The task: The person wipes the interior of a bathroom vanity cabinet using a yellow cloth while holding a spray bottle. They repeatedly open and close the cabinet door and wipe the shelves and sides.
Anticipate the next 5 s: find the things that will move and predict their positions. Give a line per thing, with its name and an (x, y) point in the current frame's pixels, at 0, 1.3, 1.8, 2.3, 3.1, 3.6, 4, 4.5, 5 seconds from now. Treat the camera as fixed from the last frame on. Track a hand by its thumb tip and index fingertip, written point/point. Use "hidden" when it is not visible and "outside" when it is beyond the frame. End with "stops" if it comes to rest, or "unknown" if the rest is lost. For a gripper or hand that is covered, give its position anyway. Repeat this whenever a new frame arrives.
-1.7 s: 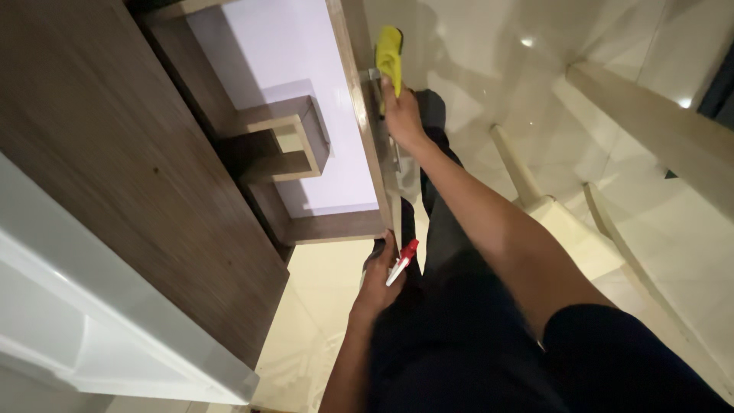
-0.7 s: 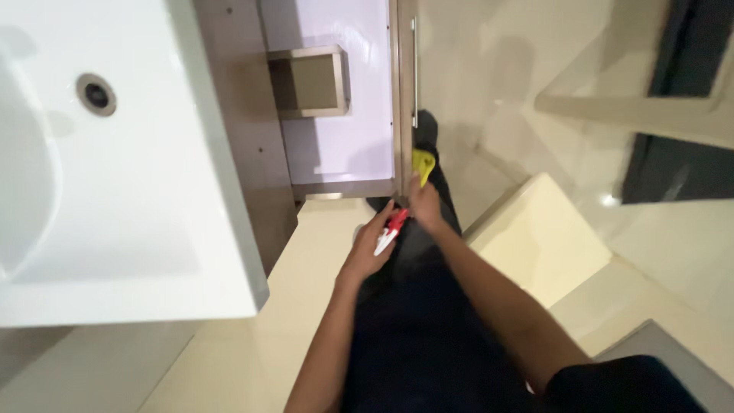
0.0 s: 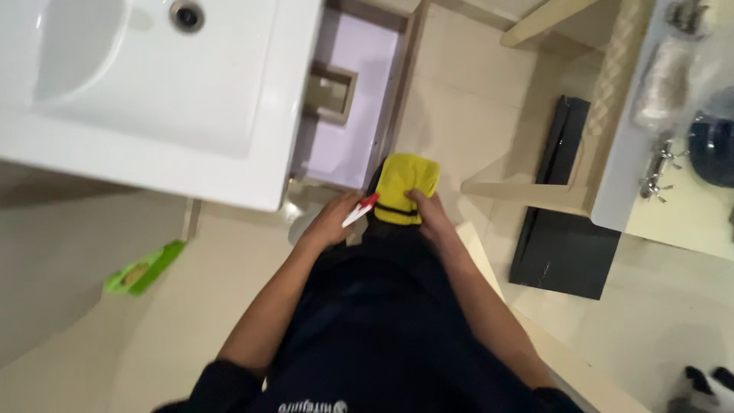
yellow cloth with black trim: (405, 188) (378, 176) (406, 75) (388, 148) (399, 114) (408, 56) (418, 10) outside (408, 22)
white spray bottle with red nozzle: (335, 219) (377, 234) (399, 237) (410, 260) (411, 254) (421, 213) (438, 167) (451, 158) (448, 148)
left hand: (354, 220)/(362, 196) (393, 229)/(379, 202) (416, 228)/(397, 206) (422, 245)/(397, 227) (424, 244)/(401, 223) (431, 194)/(410, 180) (442, 148)/(429, 135) (451, 144)/(436, 129) (454, 131)/(434, 121)
right hand: (408, 194)/(404, 183) (393, 192)/(381, 188) (413, 98)/(406, 86) (396, 170)/(386, 162) (403, 134)/(397, 124) (416, 73)/(410, 65) (426, 22)/(420, 17) outside (420, 25)/(408, 27)

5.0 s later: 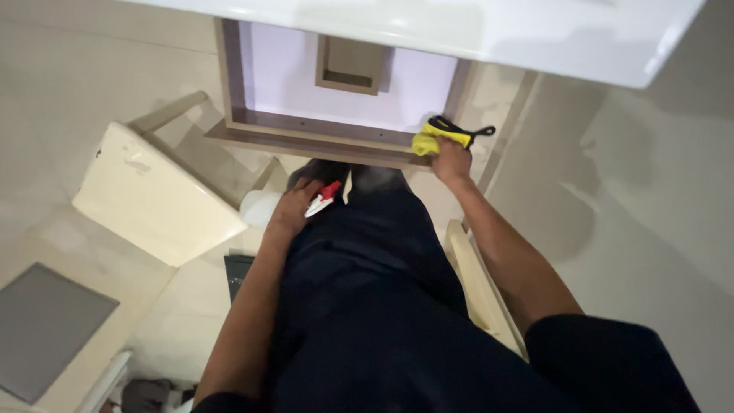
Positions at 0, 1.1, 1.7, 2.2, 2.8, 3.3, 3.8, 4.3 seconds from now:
yellow cloth with black trim: (443, 137) (415, 117) (327, 107) (320, 103) (310, 98) (410, 103) (413, 90) (377, 127)
white spray bottle with red nozzle: (289, 205) (285, 192) (219, 158) (184, 156) (188, 159) (211, 162) (222, 165) (217, 165)
left hand: (311, 209)/(321, 186) (294, 192)/(291, 165) (231, 162)/(229, 130) (207, 159)/(212, 130) (208, 163)/(210, 133) (223, 160)/(211, 130) (231, 157)/(218, 132) (228, 163)/(217, 134)
right hand: (438, 151)/(438, 137) (419, 132)/(408, 123) (328, 130)/(312, 111) (275, 65)/(285, 56) (286, 116)/(311, 93) (393, 123)/(401, 103) (401, 98)/(405, 90) (371, 140)/(372, 131)

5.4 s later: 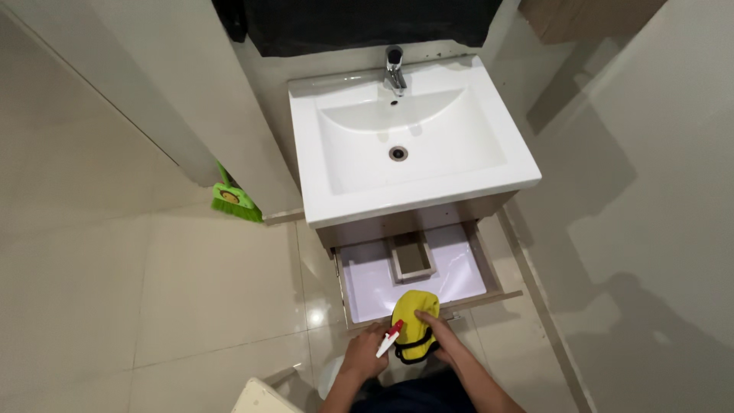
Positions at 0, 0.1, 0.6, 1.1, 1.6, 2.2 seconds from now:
yellow cloth with black trim: (414, 325) (418, 326) (470, 308) (458, 299) (393, 297) (386, 290)
white spray bottle with red nozzle: (361, 359) (366, 361) (430, 349) (423, 350) (352, 325) (317, 338)
left hand: (383, 349)/(391, 329) (389, 351)/(396, 333) (447, 337)/(451, 315) (440, 335)/(443, 324) (363, 327)/(369, 314) (331, 337)/(342, 324)
right hand: (417, 312)/(409, 314) (420, 313)/(412, 315) (475, 297)/(465, 298) (459, 287)/(452, 288) (392, 284)/(390, 285) (379, 292)/(384, 280)

